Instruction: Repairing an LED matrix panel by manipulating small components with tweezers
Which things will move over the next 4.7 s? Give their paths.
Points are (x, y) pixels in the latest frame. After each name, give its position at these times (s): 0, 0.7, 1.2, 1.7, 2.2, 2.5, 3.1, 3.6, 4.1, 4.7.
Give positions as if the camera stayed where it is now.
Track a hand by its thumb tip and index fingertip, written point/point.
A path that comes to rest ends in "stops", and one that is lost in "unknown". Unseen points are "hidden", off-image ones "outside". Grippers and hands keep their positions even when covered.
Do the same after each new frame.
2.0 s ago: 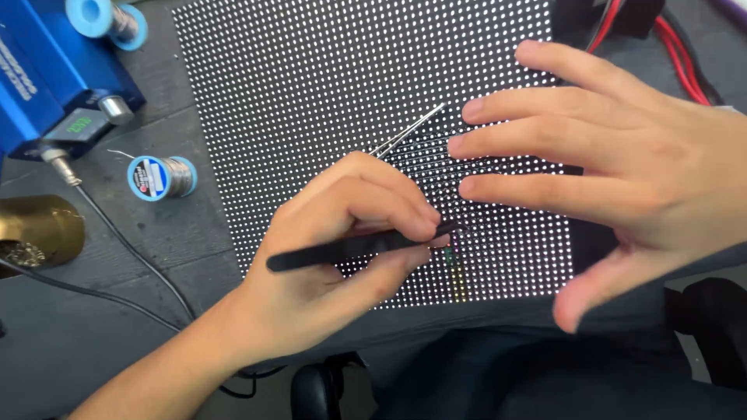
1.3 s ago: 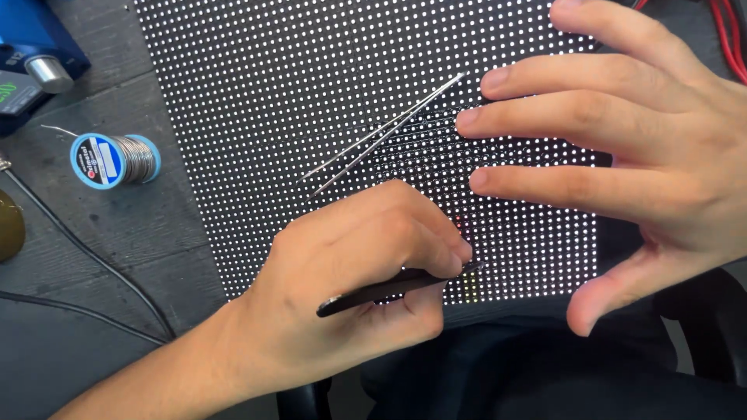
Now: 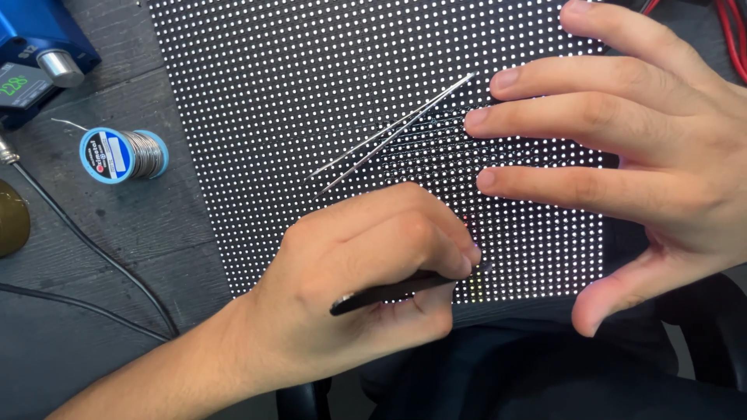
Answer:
black tweezers: (406, 287) (411, 323) (418, 335) (416, 321) (415, 291) (415, 284) (419, 277) (422, 267) (421, 262) (418, 263)
left hand: (455, 277)/(458, 275) (465, 288)/(456, 290) (469, 301)/(468, 287) (465, 283)/(463, 291) (466, 280)/(462, 281) (459, 271)/(466, 280) (456, 263)/(475, 271) (458, 261)/(470, 259) (455, 264)/(474, 258) (445, 259)/(470, 258)

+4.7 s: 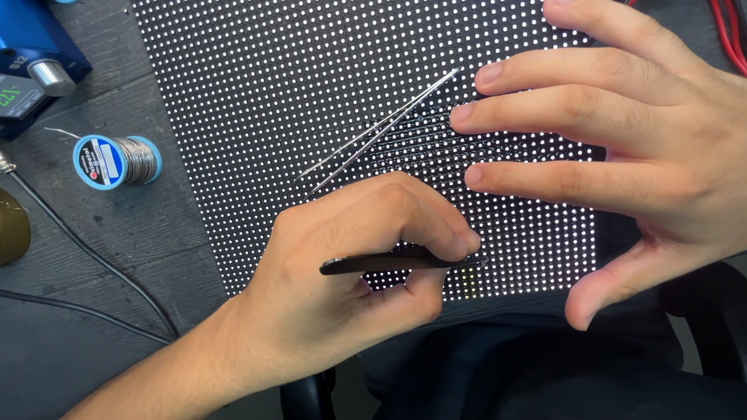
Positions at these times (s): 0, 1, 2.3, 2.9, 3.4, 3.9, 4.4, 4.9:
black tweezers: (402, 260) (398, 267) hidden (503, 310) (502, 307) (496, 308) (489, 310) (397, 309)
left hand: (430, 256)/(451, 253) (434, 259)/(450, 261) (507, 350)/(473, 318) (510, 309)/(517, 301) (509, 302)/(517, 298) (506, 306)/(504, 298) (509, 308)/(495, 317) (452, 269)/(444, 276)
right hand: (575, 337)/(469, 177) (575, 337)/(464, 178) (622, 329)/(498, 169) (617, 322)/(500, 168) (623, 322)/(500, 168) (618, 326)/(497, 169) (614, 327)/(493, 173) (594, 326)/(477, 174)

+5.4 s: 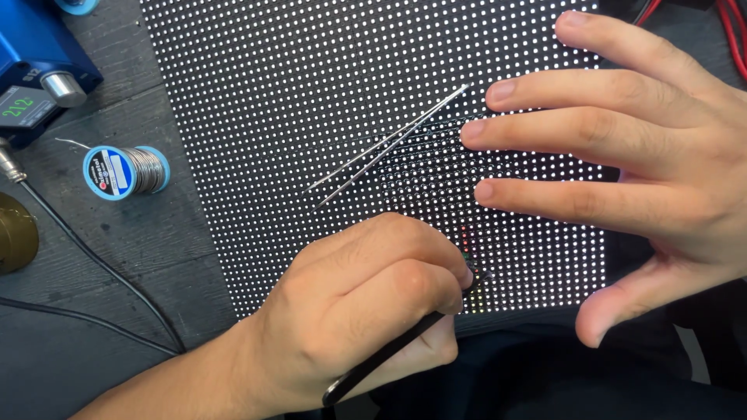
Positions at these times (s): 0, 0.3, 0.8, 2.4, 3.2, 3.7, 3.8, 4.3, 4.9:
black tweezers: (402, 339) (398, 338) (399, 353) (408, 363) (400, 352) (397, 334) (402, 332) (410, 310) (406, 306)
left hand: (451, 291)/(447, 304) (450, 287)/(441, 306) (465, 307)/(447, 307) (453, 338)/(449, 312) (453, 300)/(450, 309) (458, 314)/(452, 302) (458, 316)/(454, 296) (452, 306)/(458, 290) (447, 295)/(455, 291)

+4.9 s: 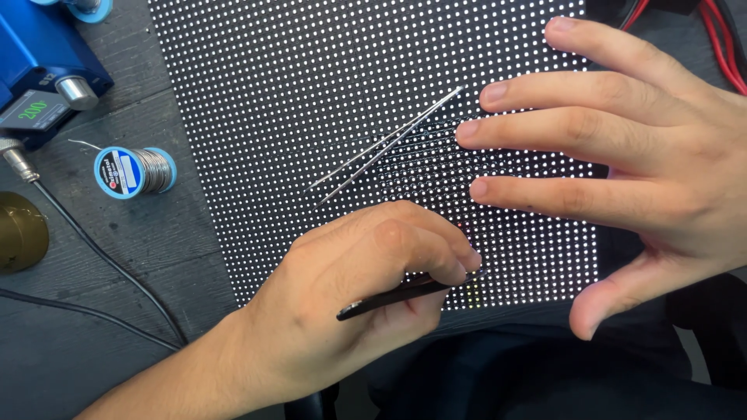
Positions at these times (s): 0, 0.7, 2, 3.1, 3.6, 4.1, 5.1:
black tweezers: (409, 293) (390, 320) (380, 313) (386, 307) (388, 305) stops
left hand: (447, 283)/(454, 277) (432, 271)/(420, 290) (423, 278)/(417, 280) (426, 275)/(421, 284) (434, 275)/(423, 285) stops
right hand: (584, 345)/(474, 191) (600, 135)/(629, 155) (539, 195)/(531, 135) (527, 199)/(530, 137) (528, 198)/(532, 139) stops

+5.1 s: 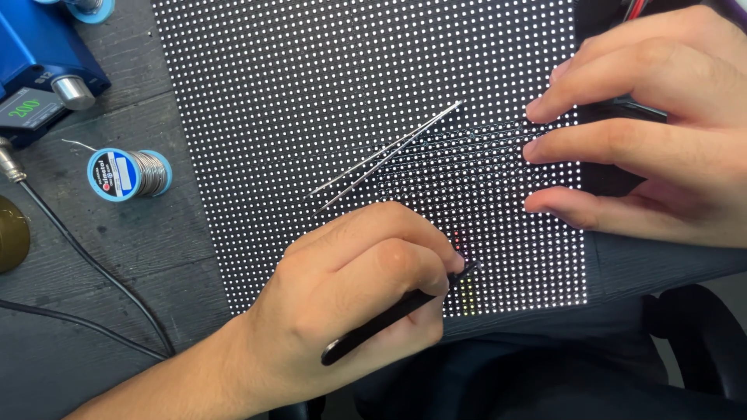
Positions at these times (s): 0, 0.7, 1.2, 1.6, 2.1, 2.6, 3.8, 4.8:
left hand: (444, 281)/(434, 287) (447, 274)/(438, 284) (447, 278)/(438, 290) (447, 288)/(437, 296) (446, 289)/(437, 296) (443, 296)/(432, 302) (433, 294)/(428, 298) (434, 296)/(429, 300)

